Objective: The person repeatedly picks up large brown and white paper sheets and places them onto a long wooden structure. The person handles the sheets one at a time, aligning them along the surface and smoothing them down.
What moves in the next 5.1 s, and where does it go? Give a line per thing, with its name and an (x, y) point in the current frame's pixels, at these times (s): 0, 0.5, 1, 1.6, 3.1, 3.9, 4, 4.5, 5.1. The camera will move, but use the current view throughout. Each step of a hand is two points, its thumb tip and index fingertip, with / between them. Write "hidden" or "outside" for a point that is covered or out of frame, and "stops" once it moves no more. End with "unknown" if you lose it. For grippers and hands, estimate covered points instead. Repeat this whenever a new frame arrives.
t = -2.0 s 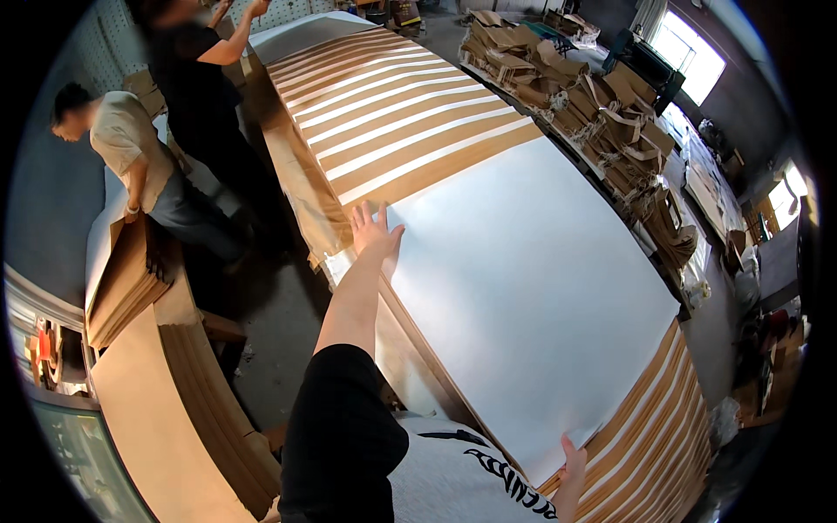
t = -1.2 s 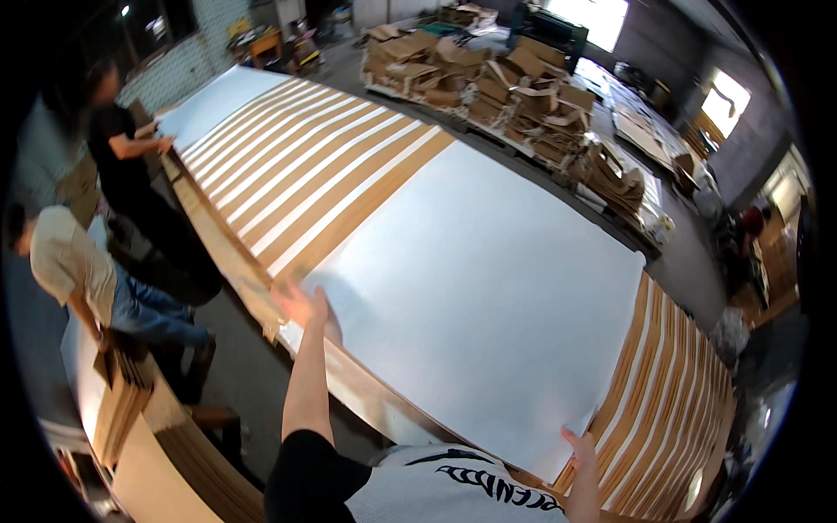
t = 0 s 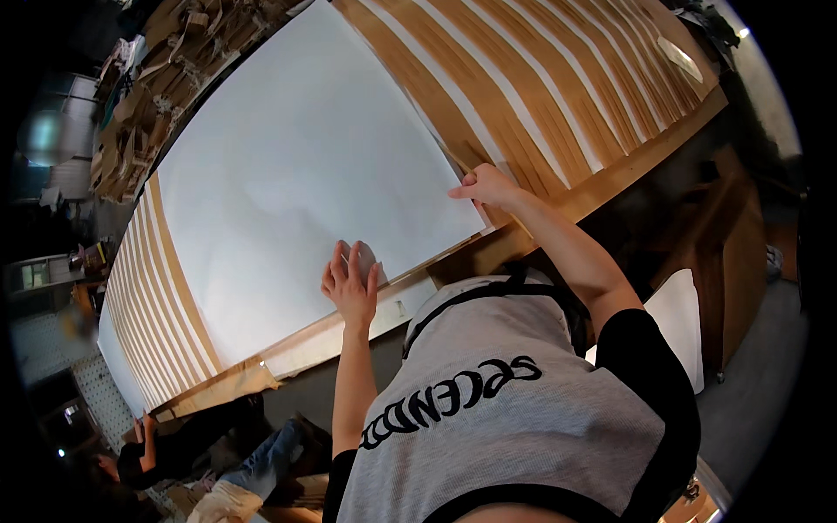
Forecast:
thin wooden stick: (489, 192) (481, 192) (490, 190) (360, 236) (249, 304) (283, 294) (317, 274) (536, 265) (566, 278)
large white paper sheet: (307, 183) (307, 193) (298, 203) (270, 218) (246, 239) (269, 196) (282, 186) (303, 169) (303, 169)
left hand: (375, 268)/(358, 247) (376, 269)/(360, 248) (376, 269)/(356, 247) (278, 317)/(287, 320) (263, 331)/(273, 327) (268, 341)/(278, 333) (267, 342)/(278, 334) (290, 305)/(274, 288) (397, 279)/(390, 268)
right hand: (453, 196)/(471, 196) (454, 210)/(480, 200) (459, 202)/(477, 203) (331, 245)/(336, 239) (245, 320)/(244, 327) (271, 311)/(271, 311) (296, 292)/(295, 291) (515, 246)/(515, 238) (547, 263)/(545, 257)

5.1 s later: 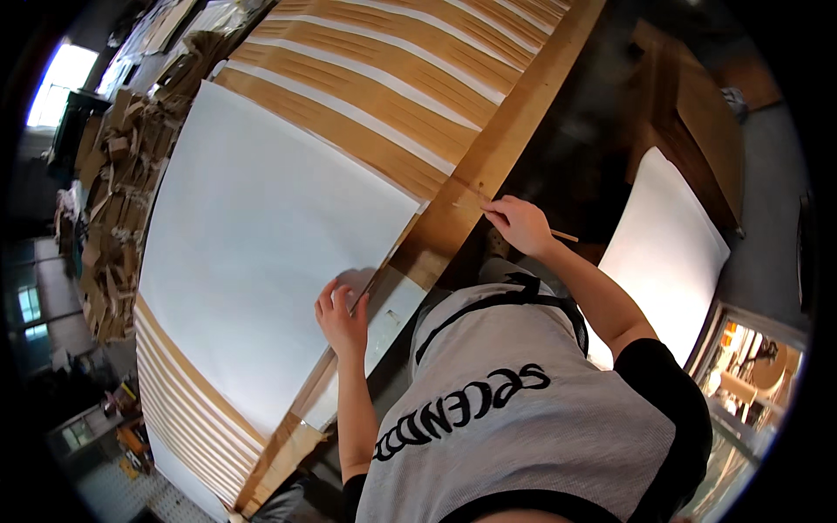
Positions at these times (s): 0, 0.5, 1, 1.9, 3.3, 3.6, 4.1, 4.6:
thin wooden stick: (518, 221) (609, 221) (626, 219) (658, 110) (708, 100) (709, 102) (710, 105) (708, 95)
left hand: (363, 298)/(351, 291) (374, 252)/(375, 248) (520, 175)/(520, 178) (614, 42)/(615, 45) (673, 40)/(673, 42) (682, 46)/(683, 50) (665, 40)/(666, 47) (665, 40)/(666, 47)
right hand: (492, 217)/(489, 212) (594, 211)/(590, 208) (620, 208)/(618, 207) (656, 101)/(652, 106) (708, 98)/(706, 98) (709, 101)/(709, 101) (709, 102)/(710, 104) (707, 93)/(708, 95)

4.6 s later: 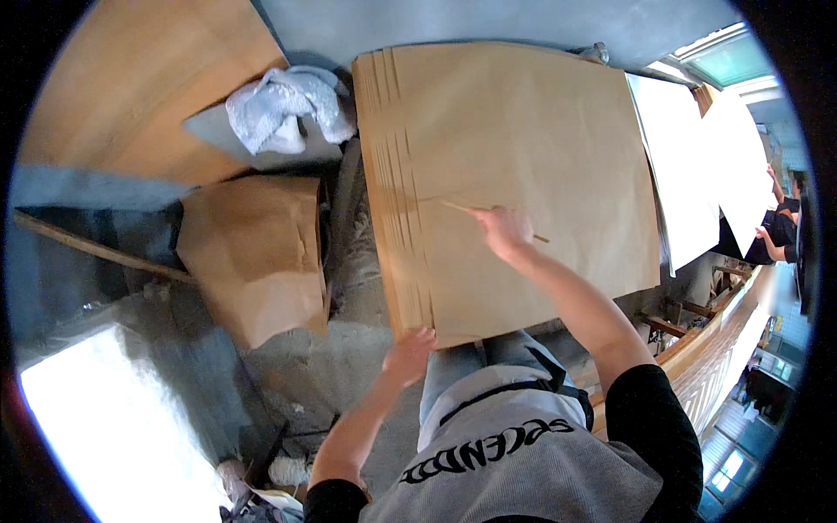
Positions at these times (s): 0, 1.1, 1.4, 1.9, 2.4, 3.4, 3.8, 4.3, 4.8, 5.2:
thin wooden stick: (496, 221) (503, 308) (524, 297) (587, 307) (607, 308) (612, 279) (606, 300) (616, 299) (535, 310) (518, 312)
bunch of large brown paper sheets: (530, 183) (526, 193) (531, 205) (523, 223) (517, 188) (518, 196) (503, 206) (502, 200) (508, 208) (510, 202)
left hand: (427, 354)/(436, 341) (414, 260)/(410, 258) (422, 282)/(417, 289) (466, 349)/(468, 330) (476, 319)/(475, 318) (471, 306)/(475, 309) (472, 338)/(475, 340) (480, 329)/(486, 328) (451, 362)/(439, 373) (445, 358)/(439, 364)
right hand: (485, 224)/(468, 211) (489, 313)/(484, 309) (521, 299)/(518, 294) (567, 315)/(565, 319) (602, 294)/(595, 307) (608, 271)/(607, 278) (605, 292)/(604, 298) (612, 286)/(610, 293) (540, 327)/(532, 308) (528, 334)/(508, 308)

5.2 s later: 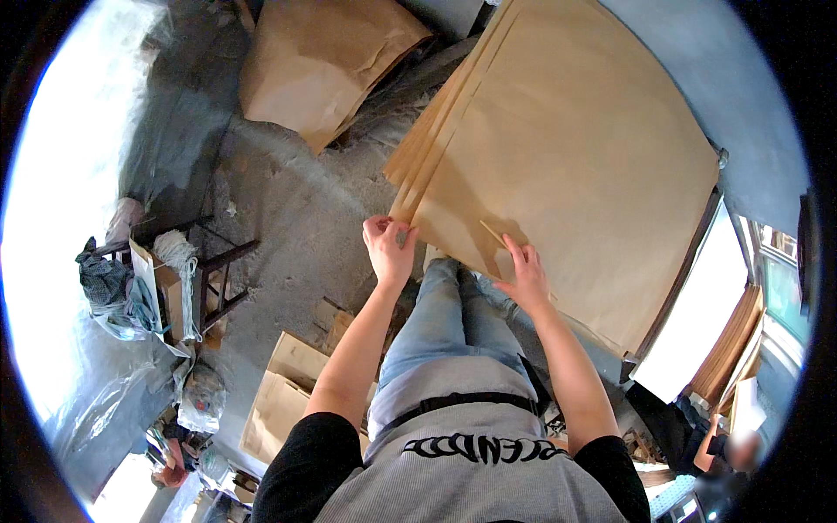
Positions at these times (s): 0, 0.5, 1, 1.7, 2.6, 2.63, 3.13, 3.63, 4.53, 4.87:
thin wooden stick: (514, 252) (512, 253) (469, 199) (482, 204) (511, 300) (505, 300) (561, 338) (596, 387) (616, 379) (638, 391)
bunch of large brown paper sheets: (575, 170) (571, 173) (565, 186) (565, 188) (567, 183) (563, 187) (583, 189) (575, 180) (577, 174) (585, 170)
left hand: (413, 230)/(403, 231) (414, 228)/(399, 228) (466, 239)/(465, 243) (463, 236)/(462, 242) (453, 232)/(455, 241) (453, 231)/(454, 240) (417, 218)/(417, 227) (432, 217)/(427, 224) (432, 227)/(426, 237) (440, 234)/(427, 238)
right hand: (501, 284)/(510, 238) (499, 277)/(508, 237) (454, 202)/(450, 195) (465, 206)/(459, 196) (492, 291)/(497, 294) (491, 303)/(496, 305) (567, 321)/(557, 328) (604, 375)/(600, 375) (617, 372)/(614, 375) (648, 379)/(643, 383)

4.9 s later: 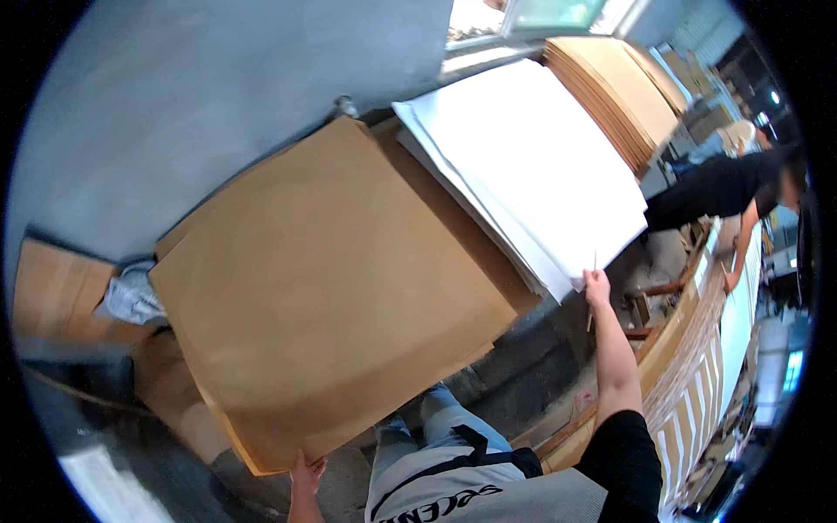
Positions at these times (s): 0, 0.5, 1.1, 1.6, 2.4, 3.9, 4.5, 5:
thin wooden stick: (592, 288) (324, 346) (294, 446) (405, 403) (508, 308) (524, 336) (518, 354) (496, 361)
bunch of large brown paper sheets: (320, 288) (285, 315) (299, 333) (313, 331) (314, 342) (325, 354) (323, 346) (327, 333)
large white paper sheet: (530, 170) (426, 284) (286, 327) (318, 319) (315, 318) (335, 340) (332, 345) (336, 335)
left hand: (297, 449)/(306, 451) (314, 440)/(327, 436) (322, 439)/(334, 436) (318, 449)/(327, 447) (305, 456)/(315, 456) (306, 465)/(315, 466) (300, 471)/(309, 470) (298, 468)/(308, 466)
right hand: (583, 270)/(586, 277) (311, 356)/(320, 358) (287, 454)/(290, 445) (382, 401)/(379, 404) (490, 298)/(493, 301) (511, 321)/(513, 325) (503, 341)/(505, 347) (481, 353)/(482, 361)

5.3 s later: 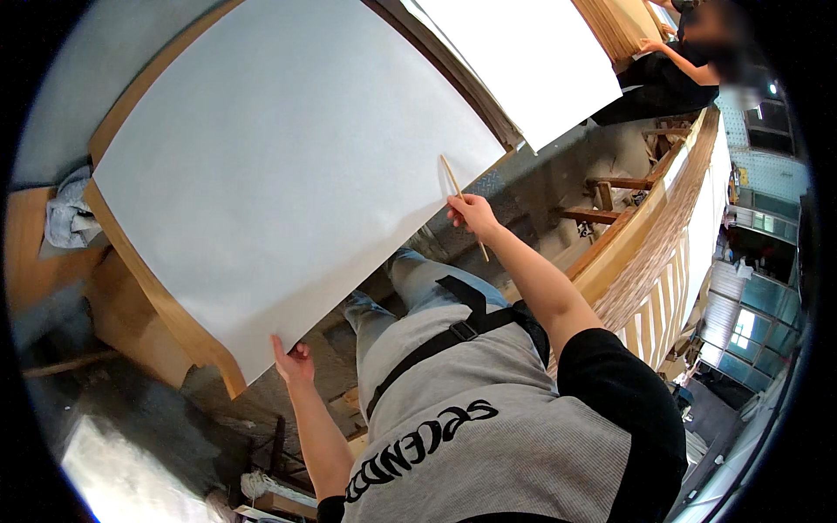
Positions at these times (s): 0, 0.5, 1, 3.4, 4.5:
thin wooden stick: (464, 208) (448, 203) (633, 231) hidden (666, 234)
bunch of large brown paper sheets: (275, 183) (277, 155) (564, 171) (763, 273) (689, 239)
large white paper sheet: (288, 177) (296, 146) (618, 160) (768, 278) (690, 248)
left hand: (272, 337)/(281, 332) (198, 352)/(211, 343) unknown
right hand: (449, 199)/(450, 208) (431, 196)/(428, 217) (632, 216)/(604, 224) (759, 346)/(755, 361) (669, 239)/(660, 241)

